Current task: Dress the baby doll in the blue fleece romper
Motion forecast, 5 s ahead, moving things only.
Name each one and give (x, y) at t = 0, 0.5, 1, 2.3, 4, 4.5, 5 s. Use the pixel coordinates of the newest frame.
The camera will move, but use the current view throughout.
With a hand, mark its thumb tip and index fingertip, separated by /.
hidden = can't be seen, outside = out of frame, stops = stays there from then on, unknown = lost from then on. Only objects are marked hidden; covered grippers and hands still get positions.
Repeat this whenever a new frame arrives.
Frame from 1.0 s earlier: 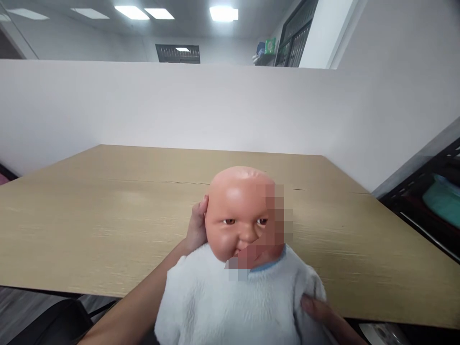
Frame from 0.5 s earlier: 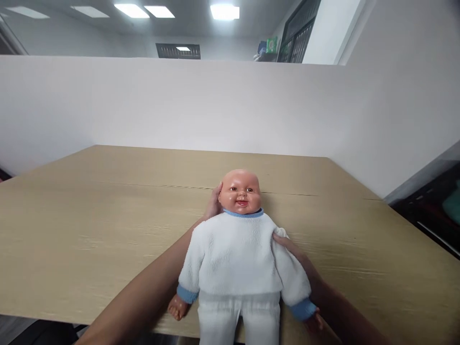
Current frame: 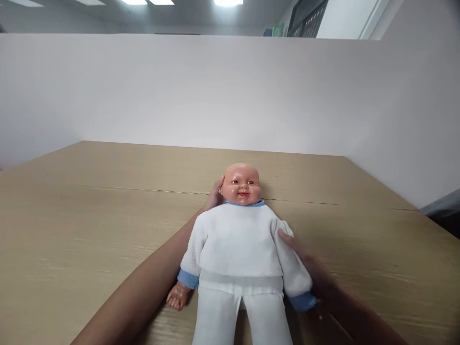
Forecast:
baby doll in white outfit: (241, 266) (238, 233) (240, 234) (240, 232) (238, 221) stops
left hand: (224, 176)/(246, 179) (229, 166)/(244, 172) (231, 168)/(245, 172) (231, 168)/(242, 173) outside outside unknown

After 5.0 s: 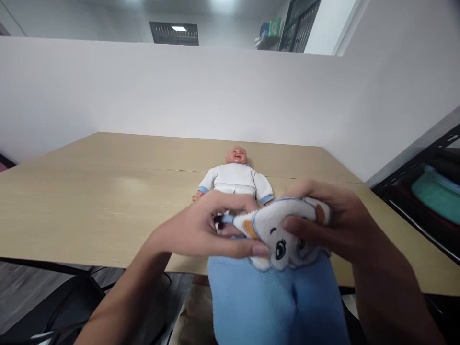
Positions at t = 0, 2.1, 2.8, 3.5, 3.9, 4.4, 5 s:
blue fleece romper: (273, 283) (247, 185) (247, 189) (252, 172) (248, 183) (234, 239) (230, 229)
left hand: (259, 264)/(253, 239) (223, 181)/(224, 172) (214, 196)/(235, 189) (229, 180)/(231, 175) (233, 199)/(245, 185) (230, 238)/(225, 234) (220, 229)/(220, 223)
right hand: (279, 232)/(281, 220) (257, 192)/(246, 185) (258, 198)/(253, 198) (256, 190)/(250, 187) (251, 196)/(238, 186) (244, 237)/(239, 230) (238, 228)/(234, 221)

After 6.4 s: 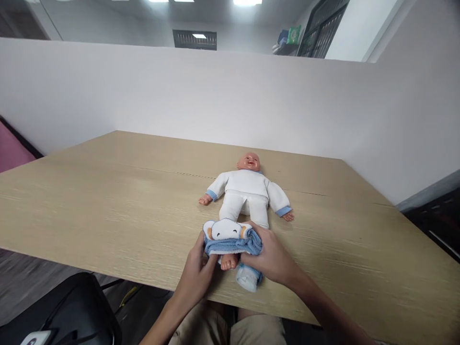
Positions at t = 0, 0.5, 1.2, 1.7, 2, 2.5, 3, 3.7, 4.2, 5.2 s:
blue fleece romper: (234, 244) (239, 237) (251, 240) (256, 238) (257, 240) (259, 243) (263, 243) (259, 236) (262, 234) (267, 267)
left hand: (218, 244)/(216, 227) (225, 235)/(228, 217) (251, 228)/(246, 220) (250, 237)/(260, 232) (247, 242)/(262, 238) (250, 242)/(266, 239) (250, 243)/(262, 238) (254, 239)/(270, 235) (257, 244)/(277, 239) (256, 267)/(265, 237)
right hand: (245, 255)/(237, 237) (251, 233)/(244, 218) (265, 219)/(254, 222) (273, 223)/(260, 215) (277, 244)/(266, 243) (278, 249)/(264, 247) (296, 265)/(267, 255) (295, 252)/(274, 253) unknown

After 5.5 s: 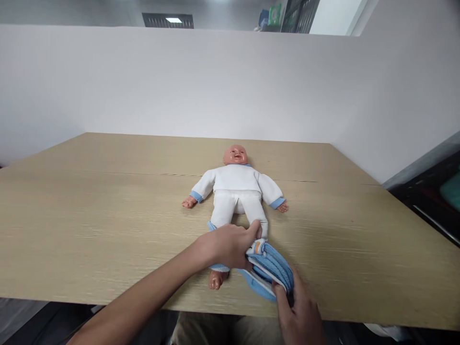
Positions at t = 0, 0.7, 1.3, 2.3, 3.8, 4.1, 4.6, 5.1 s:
baby doll in white outfit: (237, 190) (237, 190) (237, 190) (237, 190) (231, 197) stops
blue fleece romper: (264, 268) (255, 262) (250, 249) (239, 240) (232, 227) (232, 224) stops
left hand: (251, 272)/(257, 238) (244, 266)/(252, 232) (242, 257)/(246, 243) unknown
right hand: (275, 280)/(277, 267) (260, 273)/(259, 257) (264, 256)/(262, 246) (262, 213)/(258, 213) (255, 195)/(258, 201) (255, 191)/(256, 199) (258, 191)/(252, 189) (258, 198)/(251, 193)

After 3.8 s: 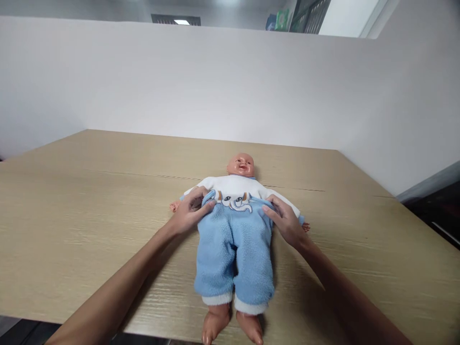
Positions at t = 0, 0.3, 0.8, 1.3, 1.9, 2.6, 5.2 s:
blue fleece romper: (235, 240) (235, 235) (234, 233) (233, 233) (233, 229) (233, 227) (233, 226)
left hand: (216, 201)/(211, 205) (217, 195)/(213, 203) (211, 198)/(212, 204) (210, 206)/(212, 208) (214, 200)/(218, 200) (212, 203)/(218, 192) (214, 196)/(216, 196)
right hand: (262, 205)/(264, 211) (261, 200)/(261, 207) (265, 200)/(257, 197) (264, 208)/(257, 202) (263, 204)/(258, 195) (264, 204)/(259, 197) unknown

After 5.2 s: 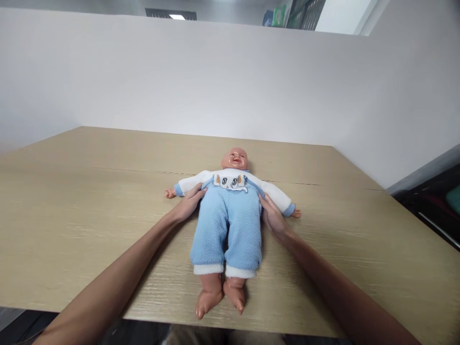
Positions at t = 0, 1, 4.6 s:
left hand: (210, 190)/(212, 190) (207, 188)/(205, 192) (204, 174)/(218, 178)

